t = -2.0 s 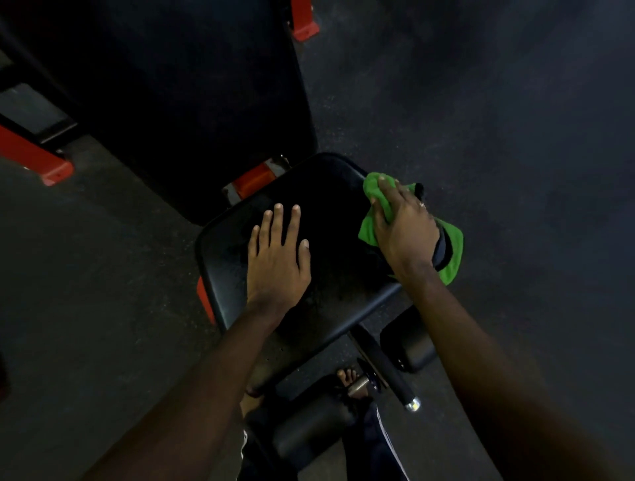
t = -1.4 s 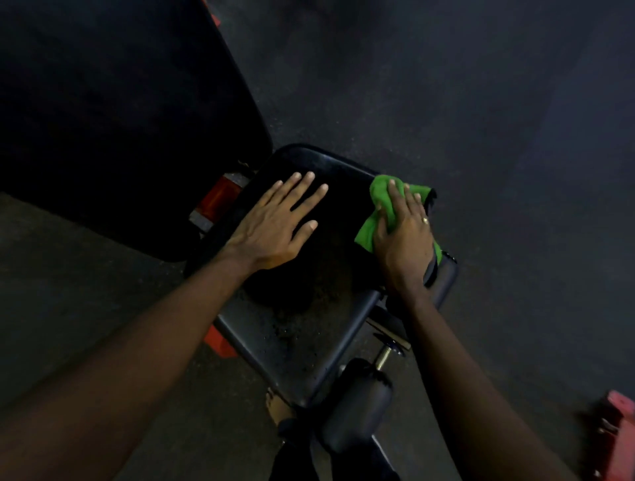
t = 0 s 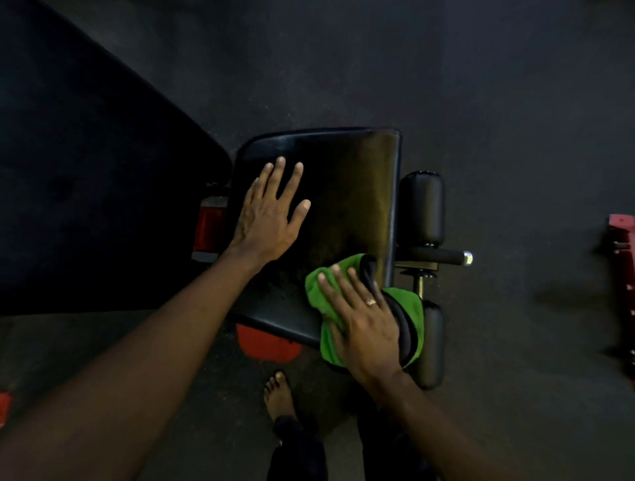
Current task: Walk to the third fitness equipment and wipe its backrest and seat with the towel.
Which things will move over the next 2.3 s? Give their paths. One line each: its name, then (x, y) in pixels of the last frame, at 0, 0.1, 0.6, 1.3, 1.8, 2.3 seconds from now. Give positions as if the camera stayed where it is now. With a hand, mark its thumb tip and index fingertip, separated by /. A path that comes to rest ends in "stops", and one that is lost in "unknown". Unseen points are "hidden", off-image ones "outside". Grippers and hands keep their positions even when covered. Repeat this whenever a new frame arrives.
green and black towel: (365, 311) (355, 318) (328, 321) (324, 318) (285, 318) (356, 267)
left hand: (302, 204)/(293, 167) (303, 204)/(294, 167) (295, 215)/(296, 175) (284, 210)/(292, 176) stops
right hand: (328, 315)/(323, 274) (315, 323)/(307, 283) (295, 335)/(275, 302) (283, 330)/(266, 295) (249, 328)/(232, 311) (325, 261)/(321, 228)

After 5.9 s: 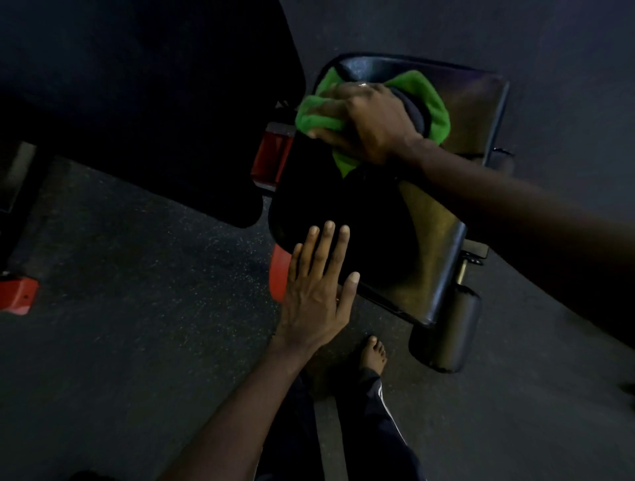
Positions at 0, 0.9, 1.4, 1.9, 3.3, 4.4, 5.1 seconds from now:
green and black towel: (373, 117) (437, 273) (433, 268) (414, 305) (462, 93) (473, 228) hidden
left hand: (352, 271)/(337, 229) (351, 211)/(345, 175) (352, 211)/(345, 174) (352, 207)/(347, 173) (387, 161)/(377, 123) (397, 158)/(380, 121) unknown
right hand: (310, 129)/(310, 108) (409, 270)/(413, 235) (390, 263)/(411, 220) (378, 302)/(371, 265) (412, 51)/(411, 49) (489, 179)/(500, 167) unknown

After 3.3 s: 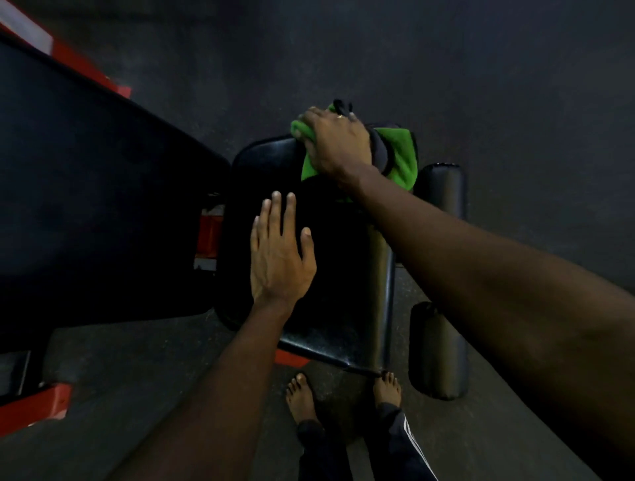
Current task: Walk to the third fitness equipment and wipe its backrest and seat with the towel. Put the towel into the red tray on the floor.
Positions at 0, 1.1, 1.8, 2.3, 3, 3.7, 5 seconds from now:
green and black towel: (357, 149) (397, 270) hidden hidden hidden hidden outside
right hand: (297, 132)/(301, 125) (393, 225)/(408, 207) unknown

